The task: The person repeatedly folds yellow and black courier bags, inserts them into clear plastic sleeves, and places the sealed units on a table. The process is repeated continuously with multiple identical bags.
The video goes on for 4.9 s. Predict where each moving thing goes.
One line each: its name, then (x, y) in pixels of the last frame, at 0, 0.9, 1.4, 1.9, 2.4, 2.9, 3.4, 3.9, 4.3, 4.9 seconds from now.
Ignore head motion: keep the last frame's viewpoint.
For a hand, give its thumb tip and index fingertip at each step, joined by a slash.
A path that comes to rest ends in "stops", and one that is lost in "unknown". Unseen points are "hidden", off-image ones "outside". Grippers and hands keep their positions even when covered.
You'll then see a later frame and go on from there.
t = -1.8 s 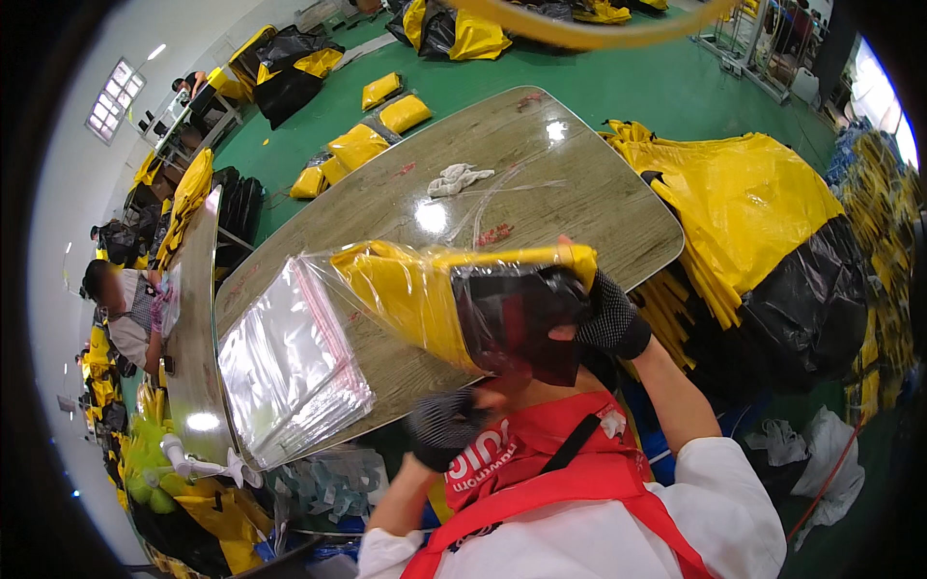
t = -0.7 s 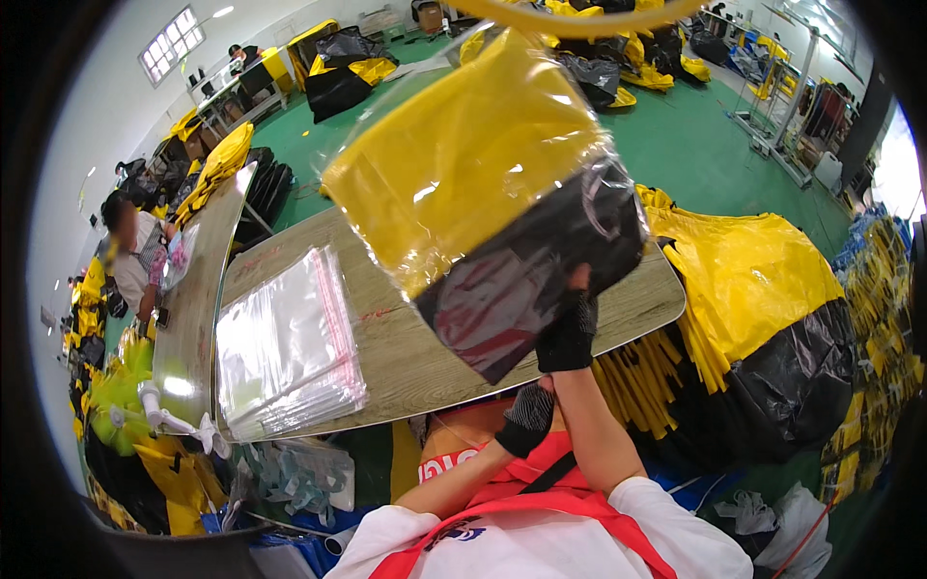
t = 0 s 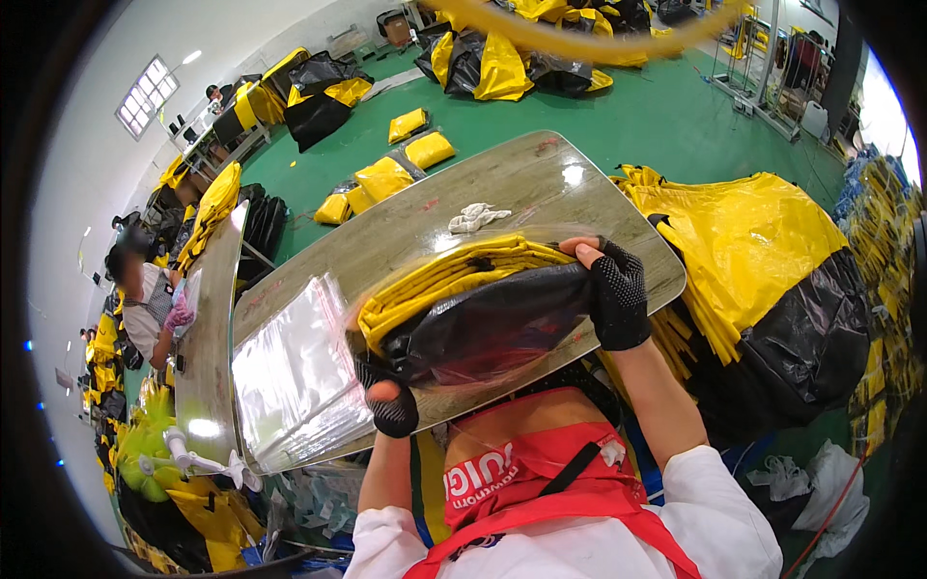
yellow and black bag in clear sleeve: (475, 311) (518, 411) (523, 414) (524, 411) (508, 416) (496, 421) (339, 150) (378, 176) stops
yellow and black courier bag: (760, 275) (760, 275) (760, 275) (760, 275) (760, 275) (760, 275) (751, 253) (609, 320) (434, 336) (465, 326)
left hand: (383, 357)/(371, 320) (332, 342)/(362, 331) (393, 308)/(408, 306) (383, 306)/(398, 307) (397, 397)/(410, 382) (441, 397)/(438, 375) (365, 221)/(402, 230) (441, 252)/(434, 236) (268, 359)/(258, 344) (302, 377)/(285, 364)
right hand: (582, 248)/(565, 242) (570, 249)/(567, 267) (399, 307)/(401, 301) (583, 123)/(585, 122) (571, 339)/(559, 322) (608, 280)/(606, 265) (690, 256)/(684, 253) (455, 520)/(438, 510) (684, 261)/(695, 261) (609, 213)/(618, 188)

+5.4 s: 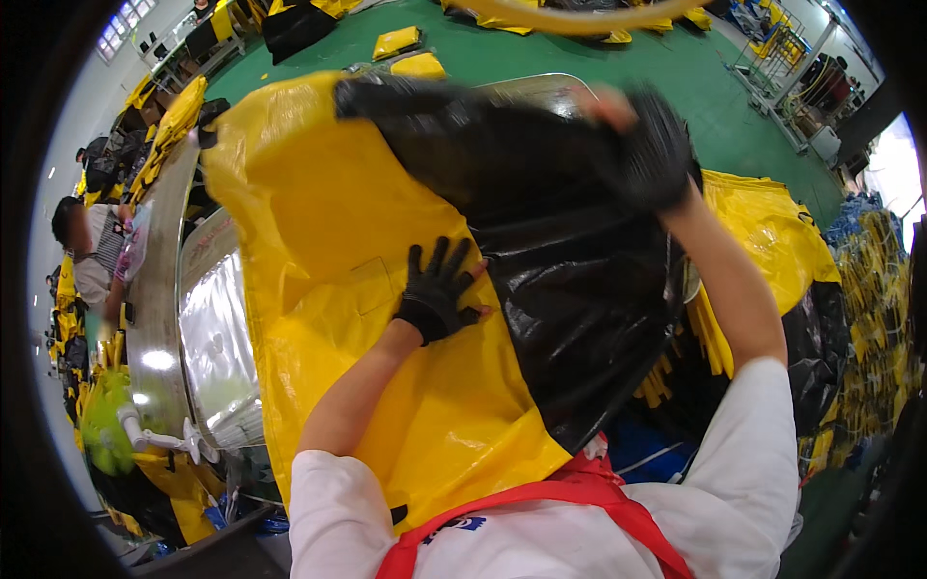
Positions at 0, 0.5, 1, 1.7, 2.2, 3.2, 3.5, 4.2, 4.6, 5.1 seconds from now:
yellow and black courier bag: (456, 289) (507, 299) (497, 345) (529, 320) (518, 313) (518, 352) (538, 366) (525, 322) (489, 320) (471, 322)
left hand: (486, 306)/(480, 254) (531, 269)/(525, 223) (346, 341)/(335, 307) (398, 300)/(387, 271) (363, 262)/(354, 266) (331, 354)/(312, 319) (389, 357)/(378, 311) (571, 372)/(592, 336) (333, 380)/(321, 352) (279, 380)/(284, 375)
right hand: (588, 131)/(582, 103) (604, 321)/(597, 293) (586, 408)/(573, 392) (666, 249)/(677, 230) (700, 218)/(709, 228) (651, 254)/(655, 211) (659, 341)/(669, 293) (610, 308)/(619, 295) (573, 244)/(579, 238) (587, 232)/(590, 228)

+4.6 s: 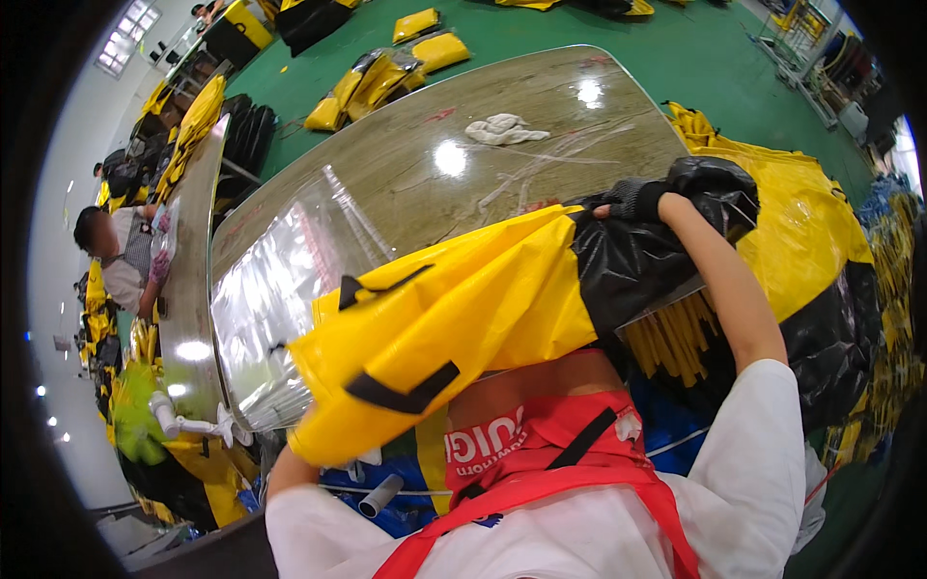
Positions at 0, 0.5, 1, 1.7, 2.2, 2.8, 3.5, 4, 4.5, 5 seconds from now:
yellow and black courier bag: (514, 297) (497, 300) (531, 291) (553, 283) (563, 293) (519, 315) (500, 320) (520, 328) (590, 288) (600, 294)
left hand: (362, 367)/(349, 340) (311, 371)/(316, 366) (419, 323)/(402, 282) (622, 261)/(620, 212) (655, 269)/(648, 215) (531, 260)/(526, 212) (373, 401)/(367, 381) (408, 372)/(423, 335) (658, 287)/(675, 238) (617, 227)/(632, 206)
right hand: (595, 215)/(602, 209) (609, 202)/(612, 198) (608, 216)/(628, 206) (688, 203)/(701, 193) (741, 243)/(731, 231) (575, 345)/(575, 288) (511, 313)/(509, 272) (514, 330)/(500, 304) (569, 340)/(555, 327) (653, 300)/(645, 264)

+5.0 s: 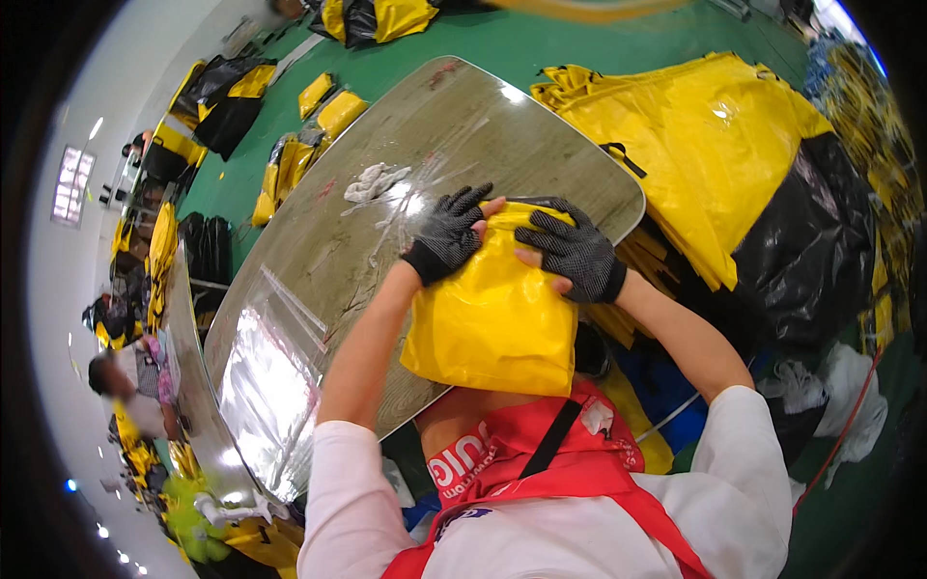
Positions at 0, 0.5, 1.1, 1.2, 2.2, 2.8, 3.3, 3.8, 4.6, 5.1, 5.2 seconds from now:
yellow and black courier bag: (495, 301) (506, 235) (571, 249) (575, 251) (584, 236) (506, 288) (491, 262) (407, 287) (443, 391) (459, 413) (454, 414)
clear plastic sleeve: hidden hidden hidden (273, 382) (277, 384) (299, 379) (308, 377) (296, 374) (321, 308) (372, 298) (371, 299)
left hand: (494, 229)/(505, 201) (425, 309)/(458, 286) (443, 381)/(438, 374) (437, 455)/(432, 447) (315, 304)/(295, 293) (380, 361)/(352, 342) (362, 350)/(348, 331) (328, 350)/(324, 332) (384, 396)/(369, 372) (390, 405)/(372, 376) (387, 408)/(380, 379)
right hand: (550, 288)/(531, 255) (568, 263)/(572, 260) (641, 263)/(629, 255) (647, 262)/(634, 252) (655, 250)/(640, 246) (573, 263)/(560, 257) (560, 245)/(545, 235) (441, 229)/(445, 233) (423, 283)/(432, 287) (474, 293)/(471, 286) (478, 306)/(475, 302)

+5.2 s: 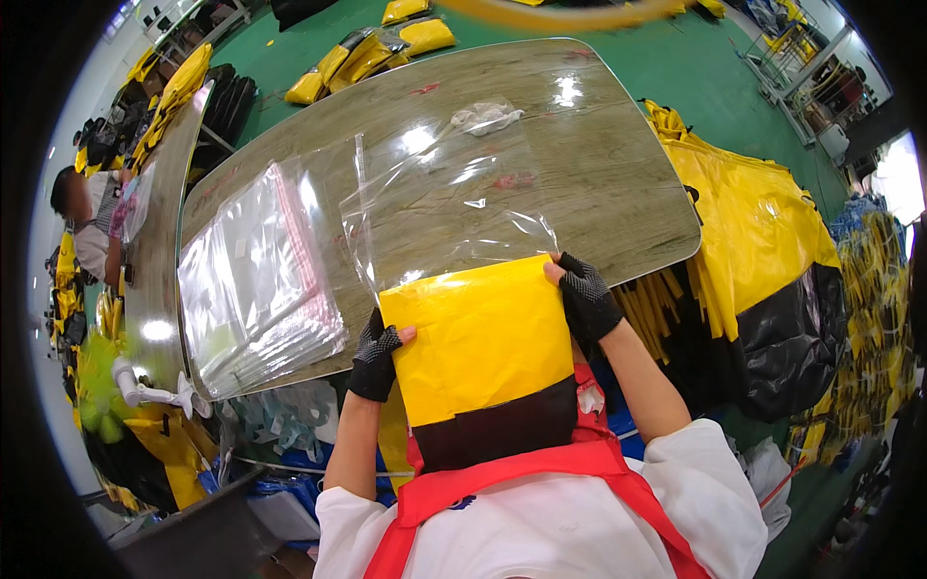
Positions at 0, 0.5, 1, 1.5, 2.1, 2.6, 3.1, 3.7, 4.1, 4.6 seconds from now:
yellow and black courier bag: (481, 359) (480, 361) (487, 363) (490, 369) (478, 367) (492, 374) (539, 275) (544, 237) (513, 260) (519, 389)
clear plastic sleeve: (449, 210) (450, 213) (468, 228) (469, 237) (458, 278) (486, 323) (518, 266) (562, 244) (526, 253) (509, 347)
left hand: (410, 331)/(403, 297) (405, 326)/(406, 309) (431, 374)/(422, 353) (415, 336)/(414, 314) (390, 340)/(389, 316) (466, 445)/(457, 412) (531, 425)/(533, 391) (413, 258)/(421, 200) (298, 234)/(322, 187) (223, 311)/(271, 273)
right hand: (551, 262)/(541, 258) (560, 270)/(555, 274) (552, 331)/(552, 322) (556, 318)/(551, 297) (534, 318)/(525, 294) (560, 429)/(551, 379) (611, 336)/(597, 250) (658, 207)/(626, 190) (666, 181)/(641, 172) (728, 146)/(689, 173)

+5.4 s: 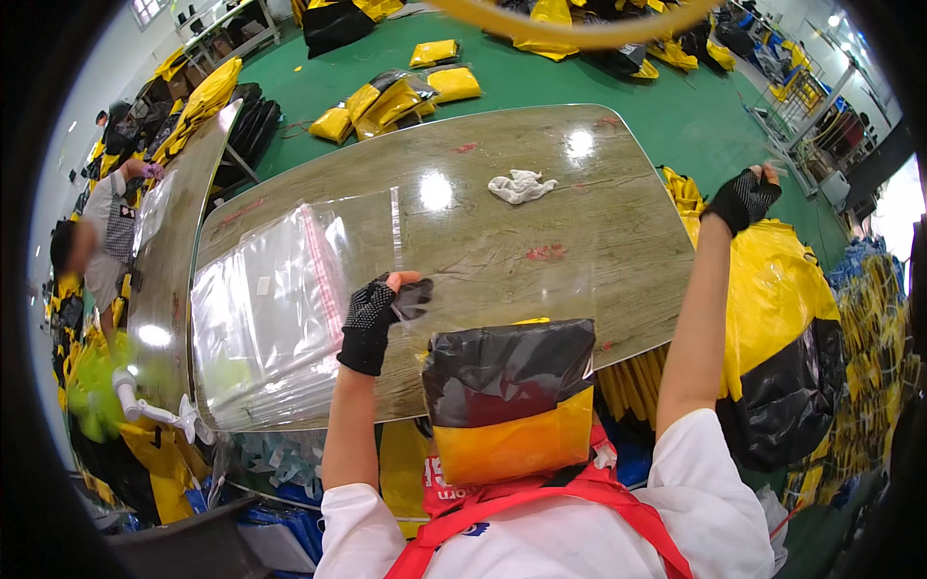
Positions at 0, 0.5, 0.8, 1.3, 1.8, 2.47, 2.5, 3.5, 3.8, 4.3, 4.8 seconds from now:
yellow and black courier bag: (510, 401) (495, 391) (500, 407) (451, 386) (440, 85) hidden hidden (427, 112) (427, 112) (427, 112) hidden
clear plastic sleeve: (510, 379) (495, 391) (500, 407) (450, 375) (440, 85) hidden hidden (427, 112) (427, 112) (427, 112) hidden
yellow and black courier bag: (775, 311) (775, 311) (775, 311) (776, 320) (797, 344) (622, 294) (602, 293) (510, 327) (560, 345) (528, 365) (572, 384)
thin peel-off adhesive liner strip: (760, 166) (587, 206) stops
left hand: (393, 275)/(417, 276) (392, 344)/(399, 329) (370, 328)/(399, 312) (412, 354)/(411, 329) (518, 190)/(551, 234) (291, 242)/(302, 235) (269, 249)/(279, 240) (514, 326)/(518, 291) (446, 305)/(444, 269) (209, 297)/(200, 273) (410, 368)/(412, 322)
right hand: (657, 144)/(650, 146) (609, 313)/(586, 297) (606, 335)/(600, 310) (692, 316)/(702, 290) (670, 393)/(669, 381) (561, 309)/(562, 276) (583, 271)/(584, 241) (666, 355)/(668, 315) (656, 382)/(646, 363) (602, 432)/(602, 406) (652, 389)/(674, 347)

